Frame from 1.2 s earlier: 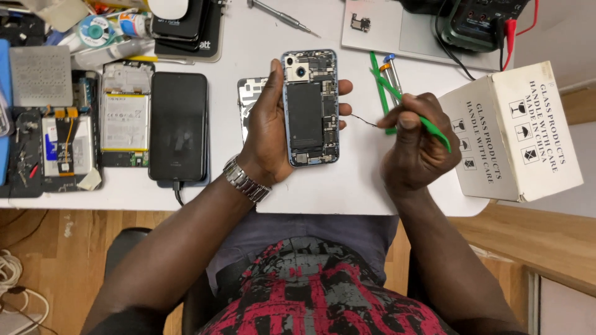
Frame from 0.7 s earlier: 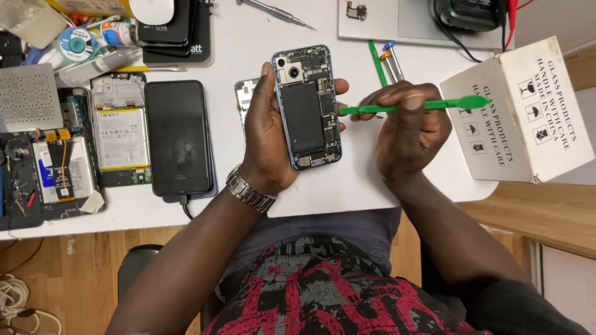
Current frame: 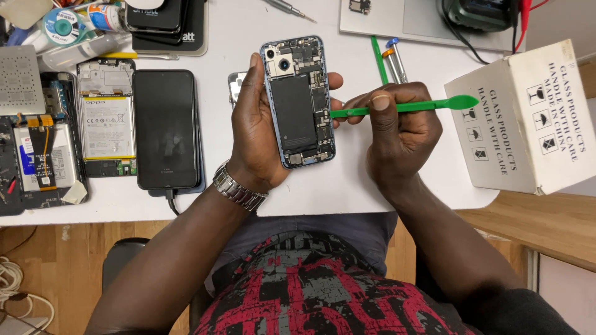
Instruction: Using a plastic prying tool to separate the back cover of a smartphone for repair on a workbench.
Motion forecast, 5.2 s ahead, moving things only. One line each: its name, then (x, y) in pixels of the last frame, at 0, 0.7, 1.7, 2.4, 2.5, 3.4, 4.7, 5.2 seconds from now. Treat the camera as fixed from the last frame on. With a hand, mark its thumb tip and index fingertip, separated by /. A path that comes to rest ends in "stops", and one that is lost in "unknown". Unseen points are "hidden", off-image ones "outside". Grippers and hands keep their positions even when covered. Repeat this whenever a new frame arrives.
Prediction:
opened blue smartphone with exposed internals: (297, 101) (296, 101) (295, 101) (300, 103) (308, 107) (312, 106) (315, 110) (294, 97)
green plastic prying tool: (406, 107) (401, 100) (399, 101) (408, 107) (411, 102) (405, 90) (408, 90) (402, 98)
left hand: (255, 60)/(320, 59) (253, 59)/(322, 60) (251, 60)/(327, 65) (258, 61)/(332, 68) (266, 62)/(341, 78) (272, 64)/(342, 75) (275, 66)/(349, 85) (248, 59)/(314, 53)
right hand: (380, 94)/(375, 101) (377, 92)/(373, 100) (379, 95)/(371, 100) (389, 98)/(386, 96) (396, 92)/(384, 90) (385, 83)/(374, 86) (392, 79)/(377, 85) (377, 89)/(371, 99)

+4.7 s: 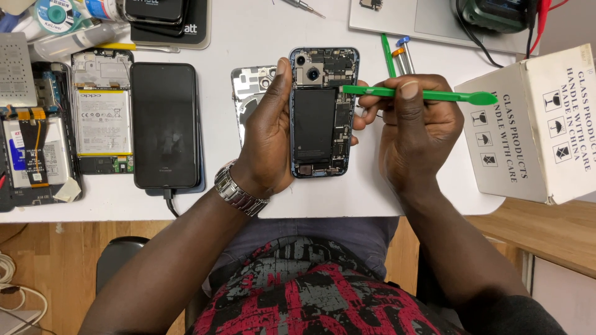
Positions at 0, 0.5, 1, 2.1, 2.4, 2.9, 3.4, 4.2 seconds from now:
opened blue smartphone with exposed internals: (323, 113) (301, 98) stops
green plastic prying tool: (423, 95) (416, 104) (411, 100) (411, 106) (409, 110) (405, 113) (415, 104) (411, 111)
left hand: (283, 65)/(359, 87) (253, 57)/(323, 52) (255, 58)/(329, 58) (257, 58)/(335, 66) (255, 58)/(342, 75) (331, 103)/(333, 77) (331, 104)/(333, 73) (324, 109)/(321, 77)
right hand: (407, 83)/(389, 88) (390, 93)/(382, 103) (389, 91)/(383, 100) (389, 100)/(378, 104) (385, 103)/(375, 106) (378, 109)/(368, 109) (395, 93)/(386, 103) (390, 104)/(379, 108)

